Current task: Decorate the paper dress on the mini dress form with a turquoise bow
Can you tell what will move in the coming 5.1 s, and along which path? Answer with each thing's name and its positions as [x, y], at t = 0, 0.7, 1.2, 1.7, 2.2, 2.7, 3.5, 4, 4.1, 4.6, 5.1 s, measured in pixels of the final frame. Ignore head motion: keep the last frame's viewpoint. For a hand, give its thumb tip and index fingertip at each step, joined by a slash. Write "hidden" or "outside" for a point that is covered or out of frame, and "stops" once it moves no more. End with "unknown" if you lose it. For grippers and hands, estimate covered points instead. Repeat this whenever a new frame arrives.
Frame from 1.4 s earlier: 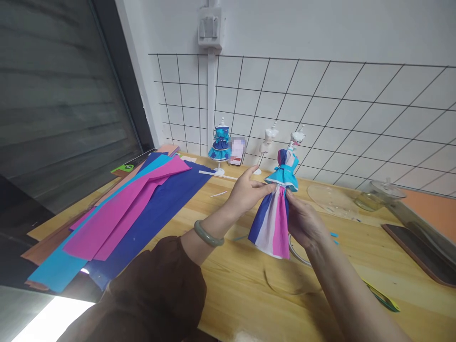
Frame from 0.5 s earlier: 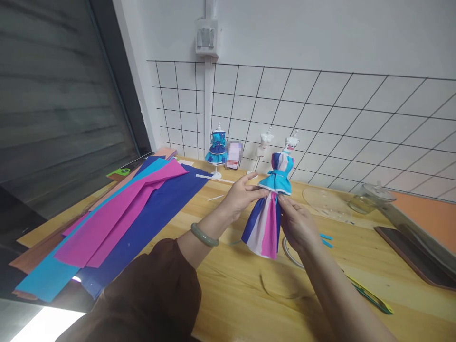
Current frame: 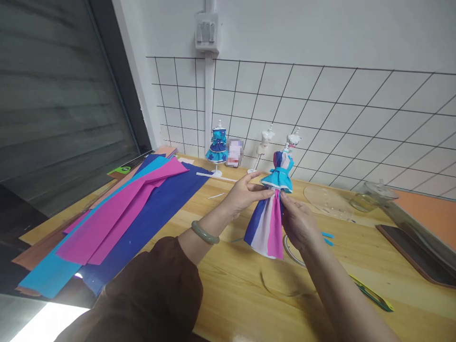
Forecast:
mini dress form with striped paper dress: [274, 198] [267, 197] [271, 207] [271, 209] [272, 214] [269, 209] [267, 205] [273, 200] [274, 200] [275, 195] [279, 194]
left hand: [277, 192]/[264, 172] [272, 192]/[253, 166] [277, 204]/[262, 175] [278, 204]/[263, 178] [279, 207]/[265, 181] [275, 198]/[258, 177] [271, 191]/[254, 176] [274, 193]/[257, 172] [275, 194]/[257, 171] [273, 197]/[257, 168] [271, 200]/[253, 170]
right hand: [280, 191]/[269, 194] [277, 196]/[292, 180] [282, 200]/[278, 198] [283, 200]/[280, 194] [282, 200]/[278, 195] [283, 199]/[287, 182] [282, 199]/[292, 179] [277, 194]/[280, 187] [278, 195]/[282, 186] [275, 196]/[287, 181] [280, 196]/[295, 181]

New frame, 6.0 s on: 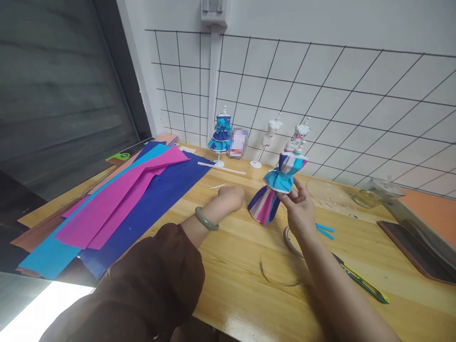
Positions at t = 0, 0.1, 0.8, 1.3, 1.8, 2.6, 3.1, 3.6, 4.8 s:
left hand: [233, 209]/[240, 207] [233, 208]/[240, 206] [235, 205]/[238, 202] [239, 203]/[239, 200] [236, 205]/[238, 204] [244, 211]/[243, 210] stops
right hand: [279, 191]/[291, 176] [279, 191]/[291, 177] [279, 192]/[289, 176] [276, 197]/[292, 174] [310, 209]/[311, 194] [319, 233]/[313, 218] [315, 232]/[310, 215] [319, 232]/[316, 216] [317, 233]/[310, 217]

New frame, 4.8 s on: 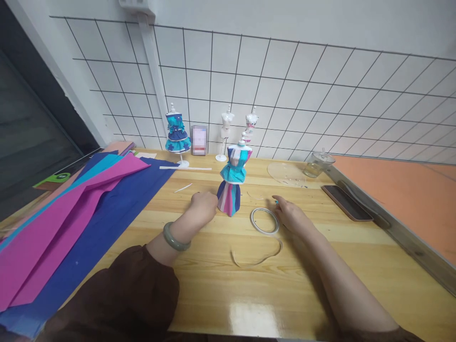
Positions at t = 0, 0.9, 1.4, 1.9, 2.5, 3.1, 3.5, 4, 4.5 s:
left hand: [214, 209]/[212, 208] [214, 210]/[213, 208] [213, 210]/[214, 208] [213, 208]/[215, 209] [212, 209]/[215, 210] [212, 209]/[214, 210] [213, 210]/[214, 211] [259, 219]/[254, 219] [251, 219]/[249, 224]
right hand: [279, 209]/[272, 197] [280, 212]/[274, 197] [279, 211]/[274, 197] [282, 209]/[277, 202] [279, 212]/[275, 210] [278, 210]/[278, 211] [283, 207]/[287, 208] [256, 215]/[258, 214] [258, 218]/[255, 214]

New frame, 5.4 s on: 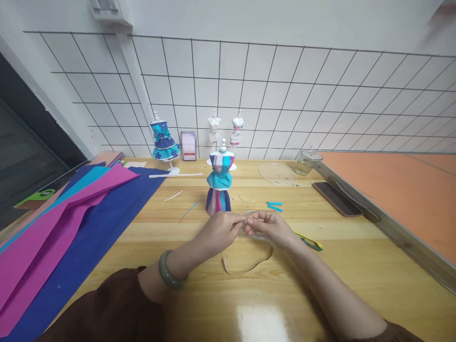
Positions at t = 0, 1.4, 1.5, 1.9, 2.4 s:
left hand: [243, 224]/[250, 230] [248, 235]/[250, 240] [248, 233]/[249, 237] [255, 235]/[253, 227] [252, 233]/[254, 218]
right hand: [248, 221]/[246, 226] [294, 183]/[296, 180] [296, 183]/[298, 186] [264, 236]/[262, 237] [257, 238]/[247, 231]

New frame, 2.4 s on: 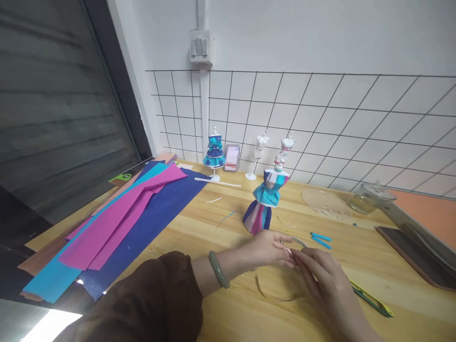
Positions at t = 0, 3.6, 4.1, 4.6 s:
left hand: [295, 258]/[297, 243] [223, 198]/[221, 194] [220, 198]/[219, 196] unknown

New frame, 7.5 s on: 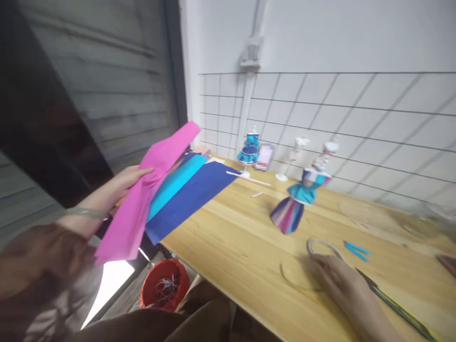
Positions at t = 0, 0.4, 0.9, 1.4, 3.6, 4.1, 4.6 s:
magenta crepe paper sheet: [145, 193] [147, 209] [169, 205] [192, 202] [273, 269] [274, 270] [266, 266]
thin white tape roll: [326, 254] [326, 254] [326, 254] [331, 236] [335, 233] stops
curved tan tape backing strip: [298, 288] [298, 288] [298, 288] [322, 285] [353, 262] stops
left hand: [158, 171]/[159, 170] [162, 190]/[165, 188] unknown
right hand: [317, 271]/[312, 264] [314, 296]/[304, 288] [340, 278]/[330, 267] [329, 245]/[325, 249] unknown

